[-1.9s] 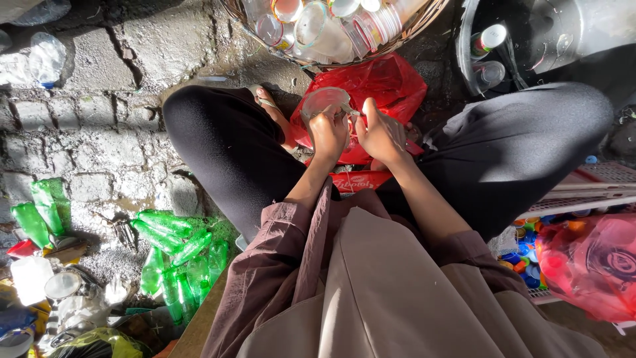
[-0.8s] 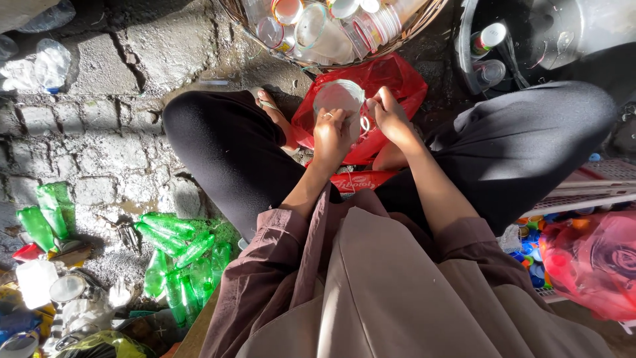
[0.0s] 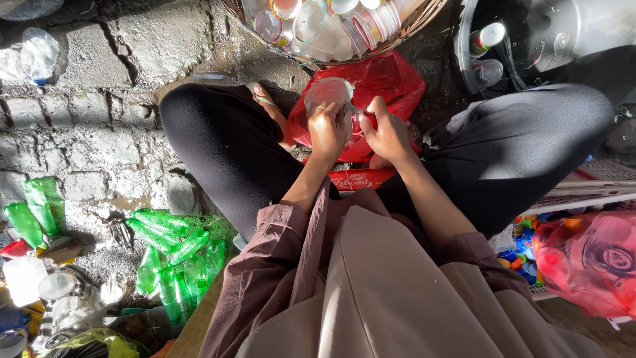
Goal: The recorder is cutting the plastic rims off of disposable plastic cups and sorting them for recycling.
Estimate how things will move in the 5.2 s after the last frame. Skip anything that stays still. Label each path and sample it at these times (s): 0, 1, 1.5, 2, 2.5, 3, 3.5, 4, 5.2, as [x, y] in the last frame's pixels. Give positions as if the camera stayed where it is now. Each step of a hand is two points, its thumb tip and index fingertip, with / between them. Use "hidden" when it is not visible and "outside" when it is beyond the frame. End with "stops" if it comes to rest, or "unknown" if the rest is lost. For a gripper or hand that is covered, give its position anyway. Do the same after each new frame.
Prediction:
clear plastic cup stack: [329, 95] [330, 102] [344, 102] [335, 99] [330, 101] [334, 95] [330, 103] [333, 99] [332, 96]
small red-handled knife: [356, 111] [365, 100] [372, 102] [367, 107] [360, 110] [367, 110] [362, 113] [361, 114] [387, 97]
left hand: [348, 109]/[348, 112] [358, 116]/[351, 108] [357, 118]/[366, 111] [358, 115]/[363, 115] [349, 113]/[352, 111] [348, 116]/[353, 112] [347, 113]/[355, 113] [345, 111]/[356, 109] [343, 115]/[355, 107]
right hand: [362, 119]/[370, 114] [366, 116]/[364, 109] [368, 111]/[365, 100] [366, 114]/[362, 109] [359, 117]/[354, 109] [364, 113]/[358, 100] [359, 116]/[355, 107] [358, 116]/[355, 105] [390, 101]/[388, 99]

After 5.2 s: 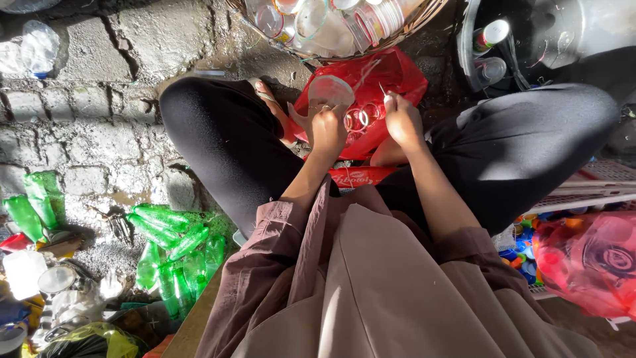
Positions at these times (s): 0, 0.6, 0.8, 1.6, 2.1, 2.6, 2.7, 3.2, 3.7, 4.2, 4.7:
small red-handled knife: [385, 95] [360, 110] [360, 110] [359, 110] [360, 115] [362, 110] [367, 108] [365, 112] stops
left hand: [341, 113]/[352, 105] [352, 110]/[350, 114] [352, 109]/[353, 113] [343, 112]/[350, 112] [348, 116]/[354, 116] [342, 110]/[351, 101] [345, 111]/[354, 106] [348, 111]/[354, 107] [350, 109]/[355, 109] [352, 113]/[355, 114] [345, 120]/[347, 125]
right hand: [387, 99]/[386, 97] [361, 119]/[359, 118] [364, 119]/[356, 108] [362, 116]/[356, 91] [361, 115]/[357, 101] [364, 112]/[360, 93] [365, 109]/[361, 87] [370, 112]/[359, 85] [364, 116]/[357, 93] [362, 112]/[357, 90] [364, 109]/[364, 113]

